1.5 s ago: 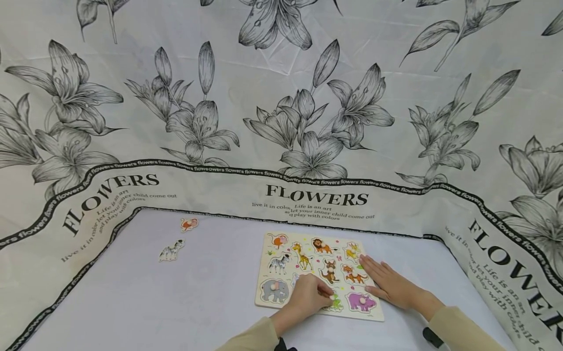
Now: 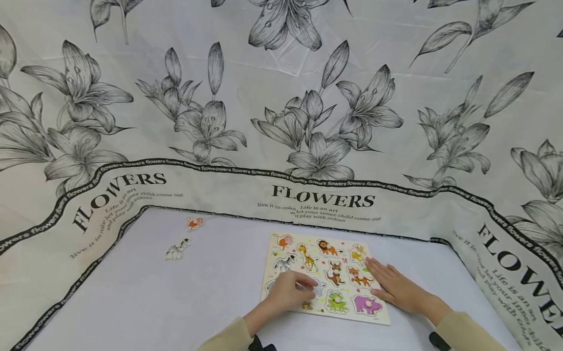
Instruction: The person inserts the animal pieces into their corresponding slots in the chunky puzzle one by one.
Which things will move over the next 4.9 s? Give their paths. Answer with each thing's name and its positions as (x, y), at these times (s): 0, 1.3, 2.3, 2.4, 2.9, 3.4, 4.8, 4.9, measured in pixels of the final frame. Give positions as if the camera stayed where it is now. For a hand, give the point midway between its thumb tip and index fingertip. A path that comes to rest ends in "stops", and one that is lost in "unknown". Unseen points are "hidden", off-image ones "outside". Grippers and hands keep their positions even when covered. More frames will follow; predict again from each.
left hand: (324, 290) (271, 254) (229, 248) (225, 248) (205, 242) (192, 238) (188, 243) (188, 243)

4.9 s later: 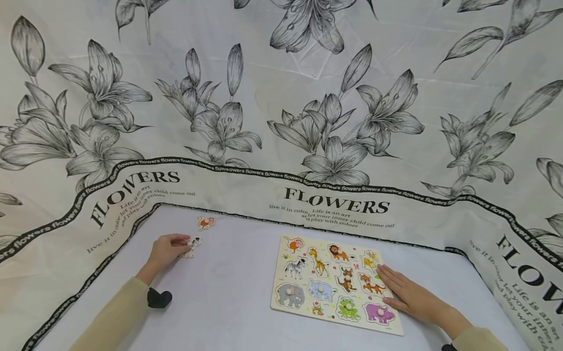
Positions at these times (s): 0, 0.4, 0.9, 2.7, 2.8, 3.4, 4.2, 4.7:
zebra puzzle piece: (190, 248) (190, 248) (190, 247) (205, 247) (208, 249) (234, 252) (270, 258) (284, 264)
left hand: (200, 242) (201, 243) (200, 244) (214, 243) (219, 244) (245, 247) (281, 253) (295, 258)

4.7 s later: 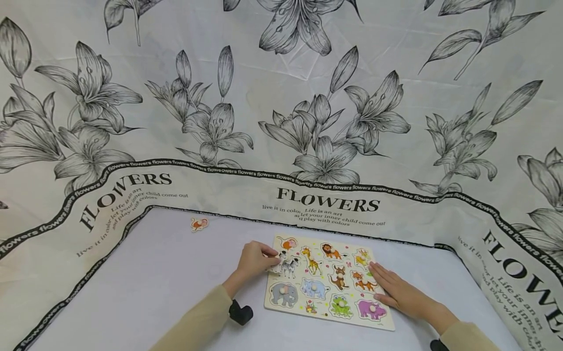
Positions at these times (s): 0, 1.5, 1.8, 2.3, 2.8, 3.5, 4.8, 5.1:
zebra puzzle piece: (277, 263) (288, 267) stops
left hand: (288, 257) (301, 263) (300, 264) (294, 260) (273, 249) (236, 236) (212, 220) (213, 221)

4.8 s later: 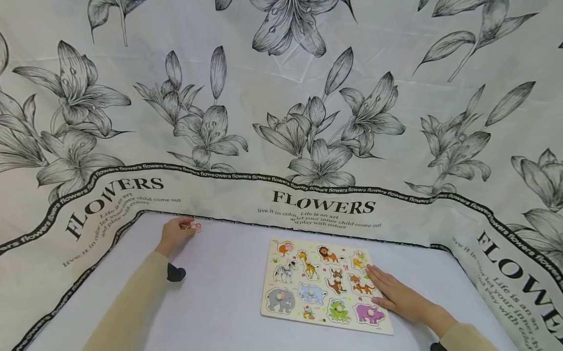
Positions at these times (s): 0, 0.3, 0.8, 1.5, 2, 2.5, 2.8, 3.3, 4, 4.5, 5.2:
orange monkey puzzle piece: (194, 227) (194, 227) (195, 227) (195, 227) (195, 229) (199, 229) (209, 231) (228, 235) (255, 238) (272, 239) (285, 245)
left hand: (206, 224) (207, 226) (205, 226) (205, 227) (205, 228) (209, 226) (220, 228) (240, 232) (267, 235) (284, 238) (294, 244)

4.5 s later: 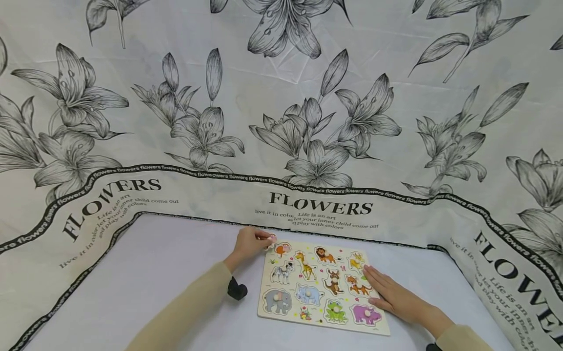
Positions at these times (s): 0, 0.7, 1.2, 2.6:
orange monkey puzzle piece: (269, 240) (282, 246) stops
left hand: (281, 238) (291, 244) stops

